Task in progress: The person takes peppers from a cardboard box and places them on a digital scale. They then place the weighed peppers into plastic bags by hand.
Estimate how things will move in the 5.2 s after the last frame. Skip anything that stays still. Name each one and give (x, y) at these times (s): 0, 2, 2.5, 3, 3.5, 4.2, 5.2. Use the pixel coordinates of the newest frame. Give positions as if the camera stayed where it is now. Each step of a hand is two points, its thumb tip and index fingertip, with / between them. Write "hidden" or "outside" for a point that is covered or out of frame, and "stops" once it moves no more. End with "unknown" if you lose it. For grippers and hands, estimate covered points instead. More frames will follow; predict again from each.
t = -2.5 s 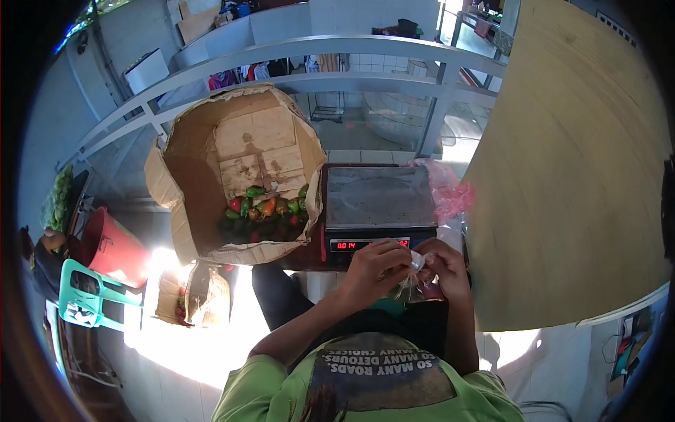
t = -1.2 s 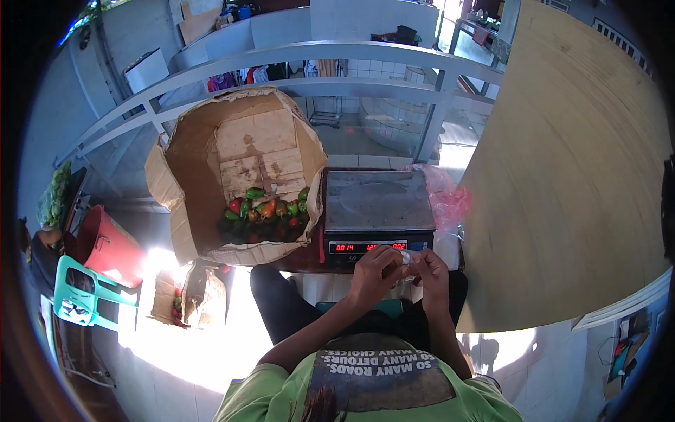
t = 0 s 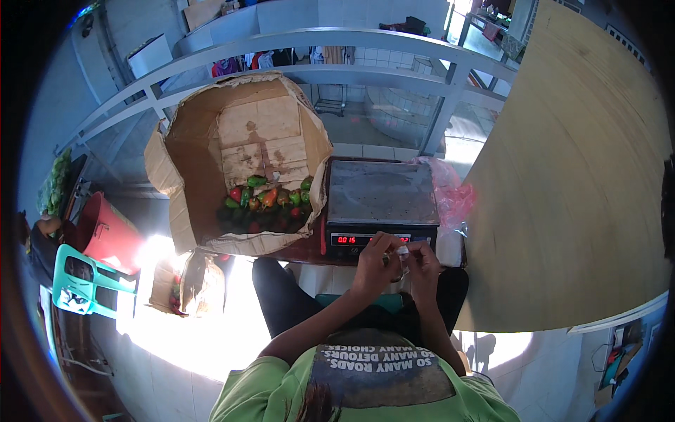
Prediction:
small plastic bag filled with peppers: (400, 267) (469, 353) hidden hidden hidden hidden hidden
empty clear plastic bag: hidden hidden hidden hidden (450, 243) (466, 236) (395, 272)
left hand: (396, 255)/(399, 244) (319, 271)/(319, 268) (292, 278)/(289, 278) (291, 276)/(287, 276) (292, 277)/(288, 276) (297, 271)/(295, 270) (400, 238)/(394, 232)
right hand: (405, 252)/(406, 250) (472, 329)/(469, 336) (454, 413)/(458, 415) (466, 356)/(467, 358) (457, 241)/(460, 232) (479, 241)/(481, 239) (438, 241)/(424, 222)

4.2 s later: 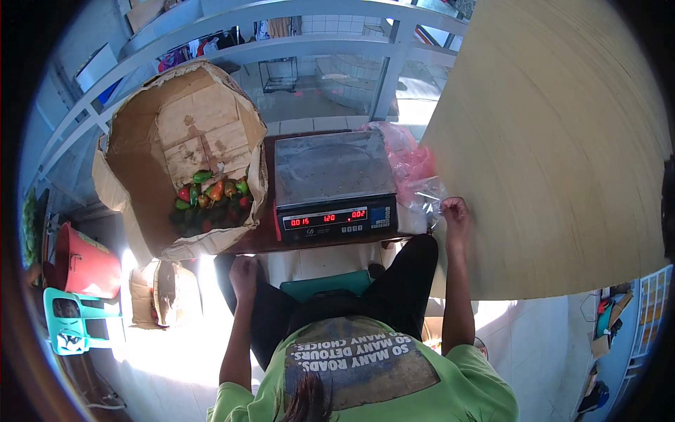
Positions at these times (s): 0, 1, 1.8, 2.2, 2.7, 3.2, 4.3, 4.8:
empty clear plastic bag: (426, 200) (343, 255) (345, 216) (345, 219) (338, 228) (341, 229) (343, 238) (346, 242)
left hand: (255, 261)/(252, 260) (344, 218)/(335, 212) (325, 189)/(331, 179) (333, 194)/(334, 195) (343, 210)/(333, 211) (344, 212)/(334, 214) (340, 214)/(336, 218) (343, 213)/(338, 219)
right hand: (440, 205)/(443, 202) (387, 217)/(369, 195) (365, 197)/(362, 199) (370, 204)/(366, 196) (355, 202)/(353, 206) (362, 198)/(358, 207) (365, 204)/(364, 214) (365, 208)/(367, 220)

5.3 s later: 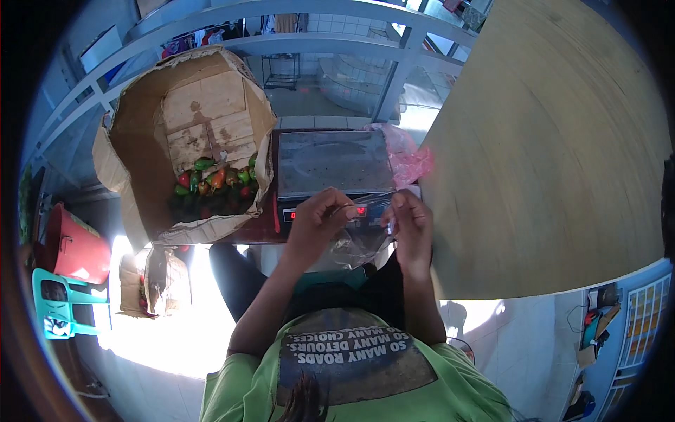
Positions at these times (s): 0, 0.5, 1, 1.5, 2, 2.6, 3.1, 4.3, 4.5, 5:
empty clear plastic bag: (365, 228) (350, 229) (355, 222) (353, 221) (355, 238) (346, 242) (346, 239) (345, 242) stops
left hand: (352, 209)/(345, 215) (311, 196)/(314, 202) (316, 188)/(317, 202) (319, 188)/(319, 197) (347, 214)/(342, 215) (345, 210)/(342, 216) (338, 210)/(337, 205) (345, 211)/(343, 210) (338, 206)/(331, 211) (343, 205)/(337, 206)
right hand: (392, 200)/(388, 211) (404, 200)/(401, 209) (403, 204)/(399, 210) (399, 208)/(397, 214) (367, 220)/(370, 203) (356, 216)/(357, 217) (363, 218)/(365, 219) (355, 218)/(358, 216) (356, 219)/(360, 218) (355, 218)/(354, 214)

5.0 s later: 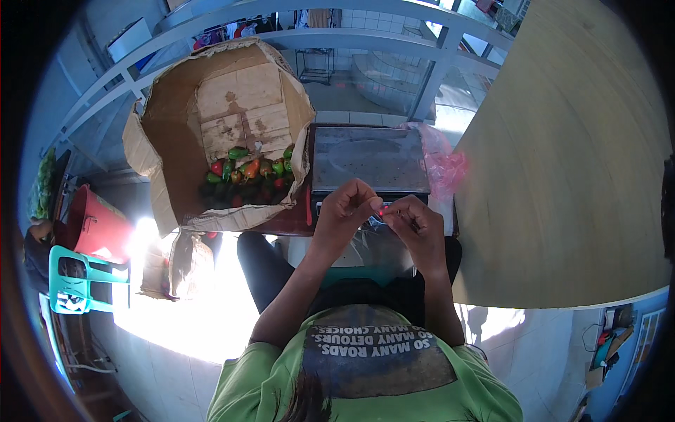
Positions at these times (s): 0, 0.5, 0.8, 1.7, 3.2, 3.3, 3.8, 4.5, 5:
empty clear plastic bag: (377, 241) (378, 253) (378, 256) (383, 250) (384, 238) (381, 249) (375, 252) (383, 228) (383, 235)
left hand: (379, 203)/(373, 203) (383, 206)/(374, 213) (380, 207)/(372, 218) (383, 211)/(381, 210) (387, 223)/(382, 223) (383, 214)/(383, 216) (383, 214)/(387, 221) (362, 204)/(371, 213) (366, 224)/(367, 231)
right hand: (390, 216)/(389, 212) (388, 215)/(388, 214) (390, 214)/(393, 217) (394, 213)/(395, 211) (411, 198)/(406, 205) (401, 207)/(397, 211) (418, 193)/(407, 193) (405, 215)/(391, 214) (419, 210)/(400, 209)

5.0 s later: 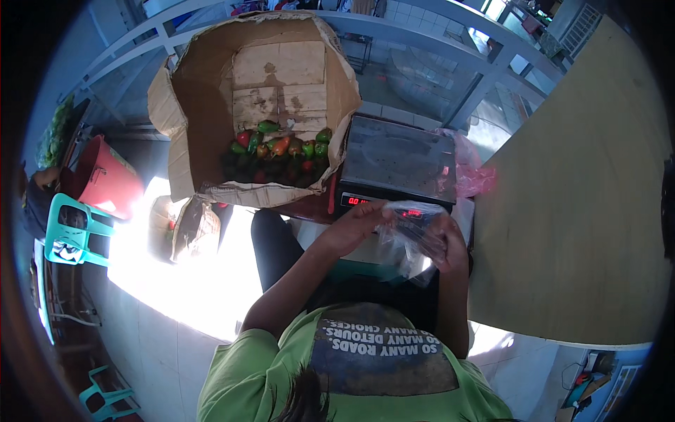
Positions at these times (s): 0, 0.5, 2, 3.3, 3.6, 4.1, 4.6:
empty clear plastic bag: (409, 238) (399, 233) (413, 227) (420, 228) (427, 230) (466, 231) (482, 237)
orange pepper: (281, 147) (281, 147) (281, 147) hidden hidden (297, 119) (411, 154)
left hand: (396, 225)/(394, 232) (377, 207)/(379, 218) (267, 145)/(252, 127) (280, 147)/(278, 130) (292, 154)/(282, 144) (308, 132)/(303, 117) (405, 159)/(411, 145)
right hand: (448, 220)/(430, 216) (439, 229)/(430, 233) (435, 233)/(431, 236) (439, 235)/(433, 239) (445, 237)/(439, 242) (479, 236)/(471, 240) (495, 244)/(488, 245)

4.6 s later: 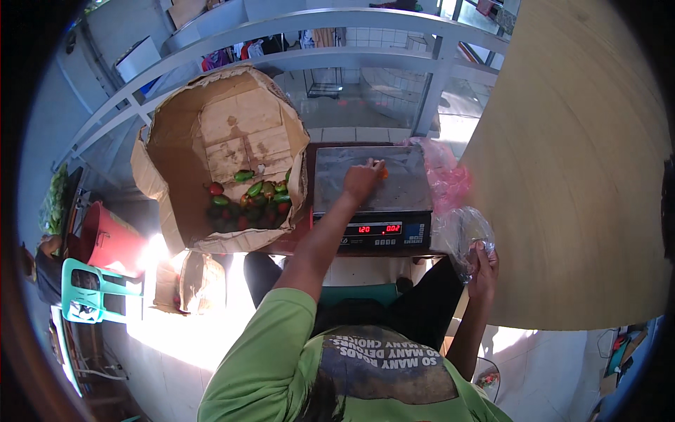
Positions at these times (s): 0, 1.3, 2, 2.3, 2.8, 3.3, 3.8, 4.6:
empty clear plastic bag: (465, 238) (450, 232) (456, 230) (458, 229) (458, 231) (451, 228) (450, 227) (471, 236)
long green pepper: (244, 175) hidden hidden (255, 182) (214, 184) (230, 179) (201, 179) (369, 185)
left hand: (378, 177)/(381, 162) (263, 164)/(251, 149) (262, 194)/(252, 177) (267, 192)/(256, 180) (224, 181)/(211, 185) (237, 184)/(224, 177) (212, 170)/(208, 178) (376, 195)/(369, 181)
right hand: (480, 242)/(473, 246) (466, 234)/(464, 239) unknown

